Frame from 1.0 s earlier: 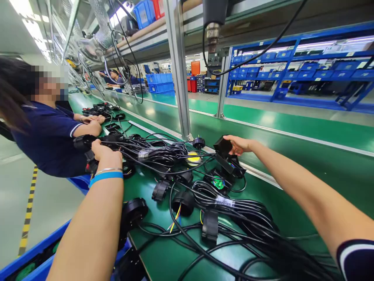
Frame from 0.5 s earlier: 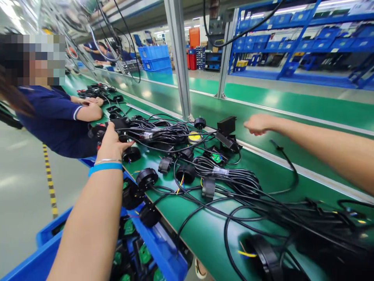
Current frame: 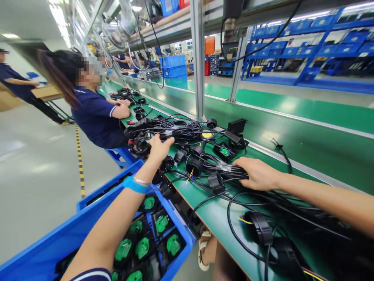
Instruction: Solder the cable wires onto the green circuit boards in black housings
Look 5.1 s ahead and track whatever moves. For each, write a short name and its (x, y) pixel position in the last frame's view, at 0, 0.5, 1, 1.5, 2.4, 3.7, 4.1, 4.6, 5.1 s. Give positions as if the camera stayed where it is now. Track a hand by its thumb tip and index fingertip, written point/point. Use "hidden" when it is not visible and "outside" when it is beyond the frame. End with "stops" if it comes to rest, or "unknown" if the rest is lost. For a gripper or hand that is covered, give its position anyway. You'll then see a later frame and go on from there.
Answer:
bunch of black cables with round sockets: (286, 222) (322, 245) (318, 233) (348, 247) (364, 262) outside outside outside outside
coiled black cable bundle with sockets: (169, 131) (174, 132) (174, 132) (174, 132) (174, 132) (174, 132) (174, 132) (180, 140) (187, 140)
left hand: (176, 143)/(167, 137) (200, 209)/(191, 190) (211, 211)/(213, 209) (243, 196)/(237, 202) outside (216, 194)/(215, 176) (202, 204)/(187, 176) (209, 146)/(209, 138) (347, 251)/outside
right hand: (241, 181)/(233, 170) (263, 227)/(264, 210) (279, 252)/(260, 226) (280, 253)/(265, 227) outside (273, 198)/(243, 188) (309, 238)/(305, 200) (343, 219)/(333, 208) outside

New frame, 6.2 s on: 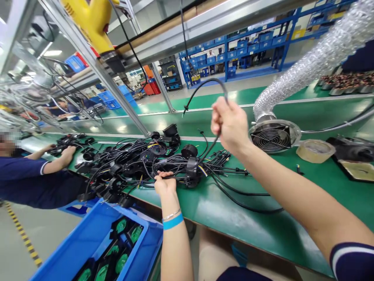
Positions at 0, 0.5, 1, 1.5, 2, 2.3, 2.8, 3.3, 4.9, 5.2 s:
black housing with green circuit board: hidden hidden hidden hidden hidden hidden hidden hidden (84, 279) (142, 217)
black cable with round socket: (224, 98) (264, 183) (265, 183) hidden hidden hidden hidden hidden hidden (286, 232)
bunch of black cables with round sockets: (190, 169) (195, 172) (186, 168) (186, 168) (185, 169) (183, 170) (177, 173) (162, 174) (180, 174) (180, 174)
left hand: (158, 165)/(165, 167) (174, 161)/(169, 152) (159, 151)/(158, 156) (157, 154)/(163, 149) (149, 162)/(150, 156) (148, 160)/(151, 159) (143, 176)/(127, 180) (120, 185)/(130, 176) outside (143, 244)/(145, 237)
right hand: (219, 99)/(216, 110) (255, 189)/(268, 196) (259, 184)/(268, 196) (190, 147)/(193, 152) (170, 151)/(169, 147) (179, 150)/(182, 147) (162, 161)/(167, 150) (131, 167)/(122, 155) unknown

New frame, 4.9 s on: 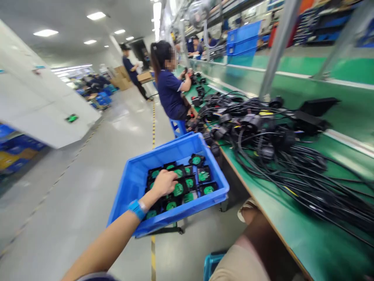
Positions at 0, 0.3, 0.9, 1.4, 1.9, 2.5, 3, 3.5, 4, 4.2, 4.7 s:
black housing with green circuit board: (178, 173) (252, 188) hidden outside stops
left hand: (175, 184)/(175, 184) (257, 220)/(267, 219) unknown

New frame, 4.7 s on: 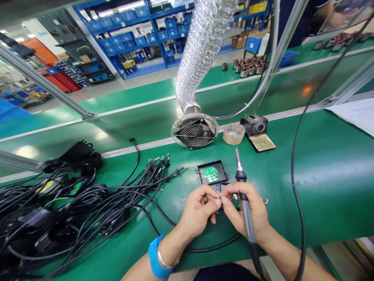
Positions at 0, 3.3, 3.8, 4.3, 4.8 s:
soldering iron: (244, 200) hidden (251, 231) (311, 208) (261, 186)
black housing with green circuit board: (232, 200) (232, 200) (232, 200) (240, 198) (235, 195)
black cable with round socket: (200, 208) (186, 226) (197, 213) (203, 201) (204, 202)
left hand: (222, 200)/(216, 200) (215, 197)/(214, 203) (219, 198)/(215, 197) (225, 197)/(229, 193) (225, 199)/(229, 198)

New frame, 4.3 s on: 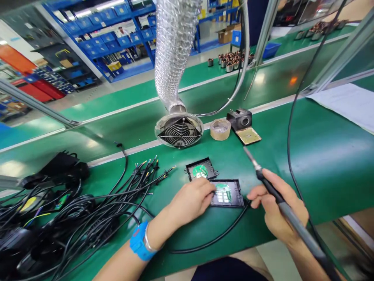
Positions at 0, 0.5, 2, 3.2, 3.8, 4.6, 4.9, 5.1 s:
soldering iron: (279, 199) (242, 187) (252, 204) (249, 214) (251, 209) (252, 204) stops
black housing with green circuit board: (226, 194) (222, 191) (218, 187) stops
left hand: (211, 194)/(216, 190) (212, 196)/(216, 194) (210, 194)/(213, 194) (209, 195)/(210, 198) (208, 195)/(210, 197) (209, 195)/(212, 195) stops
right hand: (262, 194)/(262, 174) (233, 182)/(229, 177) (246, 203)/(236, 202) (242, 208)/(231, 210) (242, 201)/(232, 205) stops

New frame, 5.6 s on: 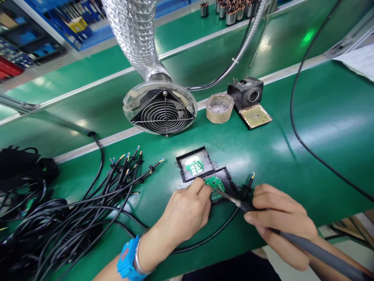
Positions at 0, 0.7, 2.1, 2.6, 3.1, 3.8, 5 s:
soldering iron: (278, 230) (273, 224) (254, 194) (253, 200) (287, 230) (272, 225) (278, 228)
black housing with green circuit board: (218, 187) (217, 186) (218, 199) (219, 190) (218, 188) stops
black cable with round socket: (186, 209) (185, 208) (189, 217) (187, 204) stops
left hand: (206, 196)/(209, 193) (206, 196)/(209, 195) (211, 209)/(210, 200) (208, 198)/(213, 195) (209, 196)/(214, 193) stops
right hand: (258, 215)/(247, 223) (258, 215)/(248, 220) (231, 198)/(232, 184) (236, 189)/(232, 182) (264, 216)/(252, 198) (254, 217)/(241, 211) (261, 219)/(246, 213)

